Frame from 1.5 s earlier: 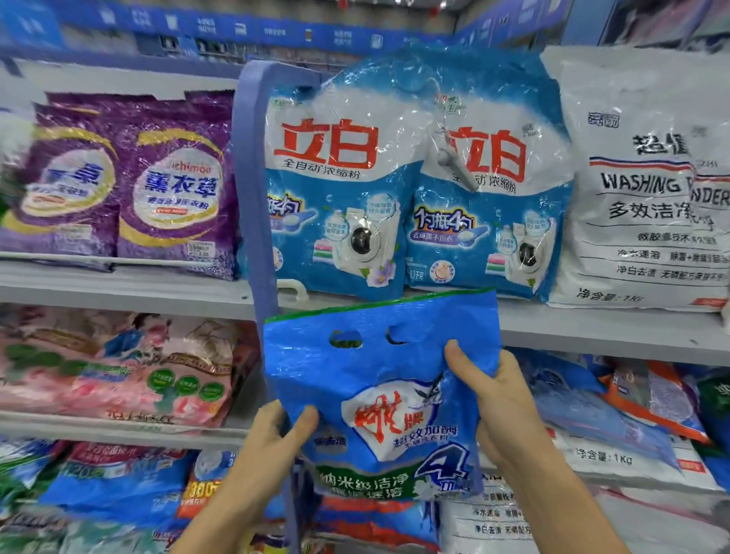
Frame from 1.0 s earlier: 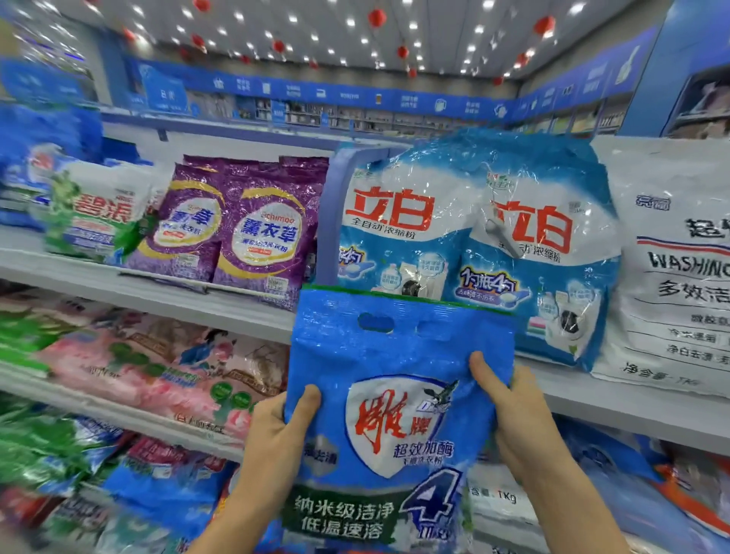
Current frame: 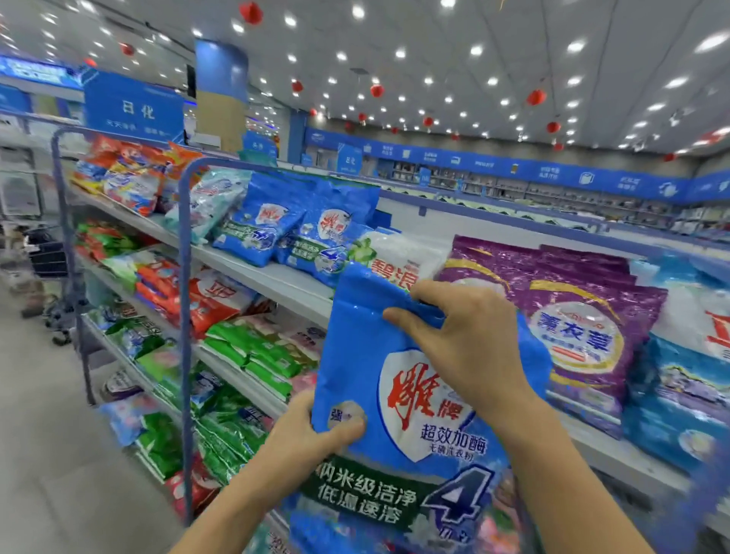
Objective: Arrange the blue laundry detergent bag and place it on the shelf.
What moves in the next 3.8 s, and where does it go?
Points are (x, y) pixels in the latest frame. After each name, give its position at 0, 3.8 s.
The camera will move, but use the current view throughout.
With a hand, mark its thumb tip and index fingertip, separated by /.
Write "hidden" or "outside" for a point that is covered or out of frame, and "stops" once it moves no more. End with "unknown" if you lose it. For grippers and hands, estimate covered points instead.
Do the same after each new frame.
left hand: (364, 425)/(354, 406) outside

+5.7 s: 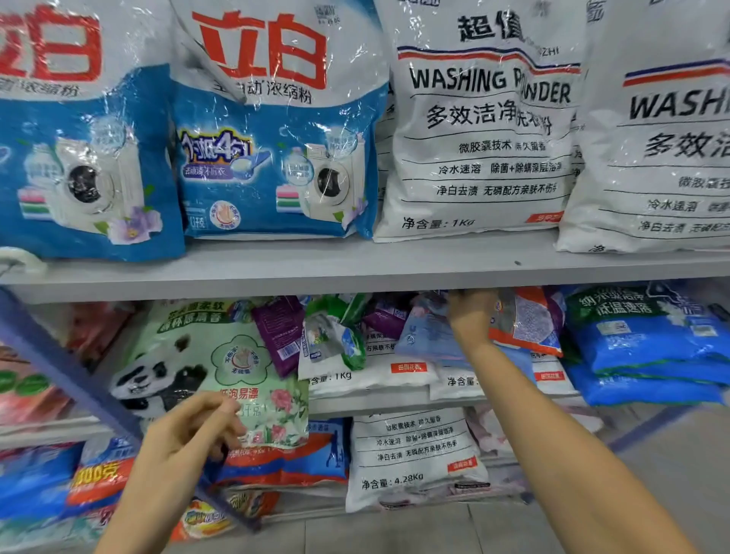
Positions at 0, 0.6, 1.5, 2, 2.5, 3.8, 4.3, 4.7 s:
blue Diao detergent bag: hidden (397, 310) (411, 342) (421, 328) (423, 279) (214, 192) (16, 268) outside
left hand: (232, 407)/(244, 412) (357, 343)/(327, 314) (369, 371)/(345, 329) (389, 304)/(366, 279) (405, 233)/(349, 215) outside outside unknown
right hand: (452, 290)/(444, 287) (423, 314)/(418, 304) (476, 333)/(470, 326) (500, 372)/(490, 391) (487, 239)/(495, 219) (193, 9)/(198, 71) outside outside

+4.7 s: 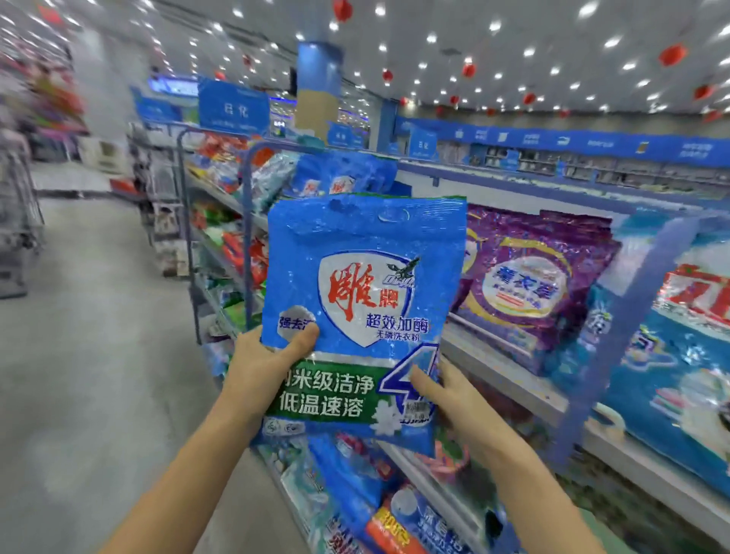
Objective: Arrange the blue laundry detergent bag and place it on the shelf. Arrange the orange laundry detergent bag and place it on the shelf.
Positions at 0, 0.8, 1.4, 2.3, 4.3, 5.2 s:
blue Diao detergent bag: (359, 320) (278, 218) (289, 166) (294, 183) hidden hidden
left hand: (312, 329)/(313, 339) (235, 223)/(253, 234) (261, 176)/(275, 186) (271, 176)/(286, 192) (291, 247)/(288, 251) outside
right hand: (395, 368)/(390, 356) (293, 239)/(299, 245) (295, 181)/(298, 184) (290, 190)/(313, 195) (268, 322)/(261, 304) unknown

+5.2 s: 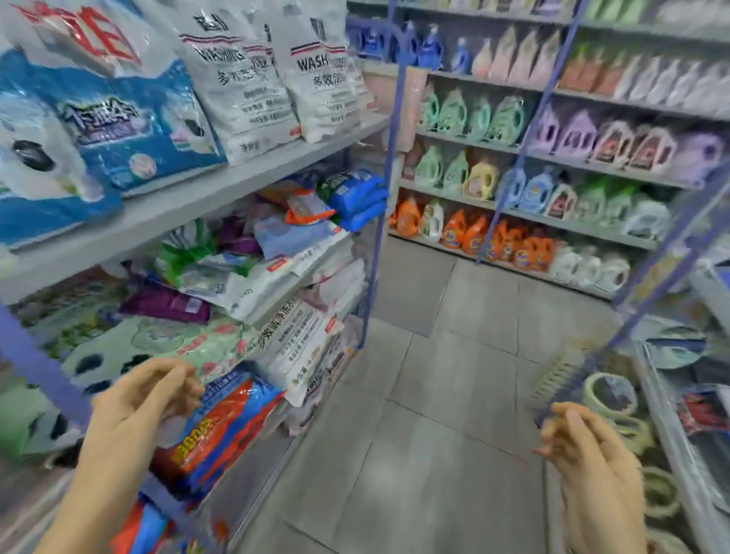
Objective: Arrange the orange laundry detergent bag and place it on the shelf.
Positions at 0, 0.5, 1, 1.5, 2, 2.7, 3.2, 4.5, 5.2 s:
orange Tide detergent bag: (301, 204) (301, 204) (301, 204) (308, 209) (334, 191) (335, 210) (310, 216) hidden hidden
left hand: (179, 368)/(195, 373) (244, 234)/(256, 235) (224, 259)/(243, 245) (238, 262)/(255, 257) (285, 234)/(290, 237) (350, 203)/(303, 216) (322, 215)/(285, 210) unknown
right hand: (564, 408)/(545, 406) (460, 238)/(449, 236) (353, 200)/(352, 200) (296, 226)/(290, 208) (339, 170)/(337, 177) (339, 148)/(329, 143) (284, 157)/(277, 167) unknown

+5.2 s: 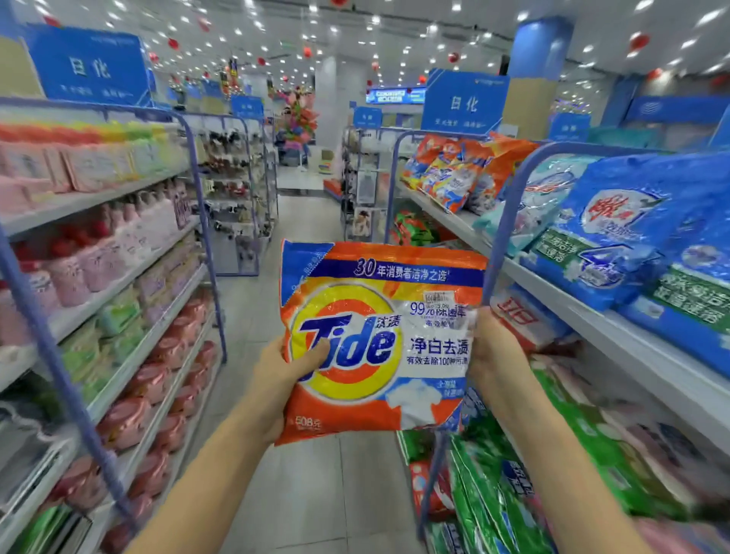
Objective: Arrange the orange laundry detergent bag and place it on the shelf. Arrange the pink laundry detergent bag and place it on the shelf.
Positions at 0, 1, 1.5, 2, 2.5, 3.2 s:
orange Tide detergent bag: (380, 340) (343, 192) (380, 171) (426, 154) (451, 160) (438, 155)
left hand: (340, 356)/(333, 333) (321, 188)/(326, 194) (363, 172)/(369, 176) (421, 152)/(423, 162) (449, 155)/(451, 157) (421, 166)/(429, 163)
right hand: (462, 304)/(443, 314) (363, 195)/(361, 198) (394, 176)/(393, 183) (438, 156)/(439, 158) (466, 160)/(478, 155) (441, 142)/(450, 145)

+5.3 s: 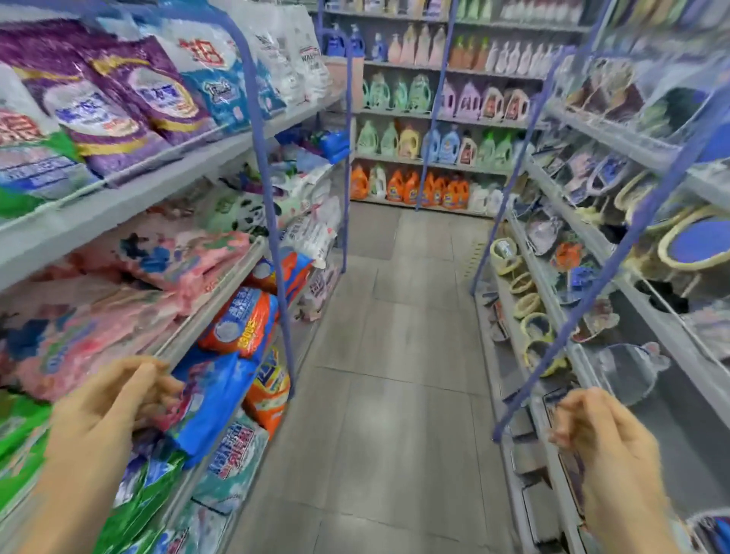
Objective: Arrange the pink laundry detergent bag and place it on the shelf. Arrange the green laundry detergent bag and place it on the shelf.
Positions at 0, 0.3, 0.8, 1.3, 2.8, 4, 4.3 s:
pink and light blue OMO detergent bag: hidden (303, 158) (303, 158) (303, 158) (301, 153) (332, 104) (329, 80)
left hand: (157, 360)/(171, 358) (269, 249)/(281, 253) (338, 184)/(347, 183) (334, 143)/(332, 151) (327, 145)/(328, 144) (338, 105)/(331, 105) (324, 117)/(322, 112)
right hand: (585, 387)/(555, 404) (532, 281)/(510, 285) (498, 186)/(487, 183) (444, 146)/(438, 146) (315, 155)/(310, 153) (327, 78)/(325, 85) (330, 48)/(329, 58)

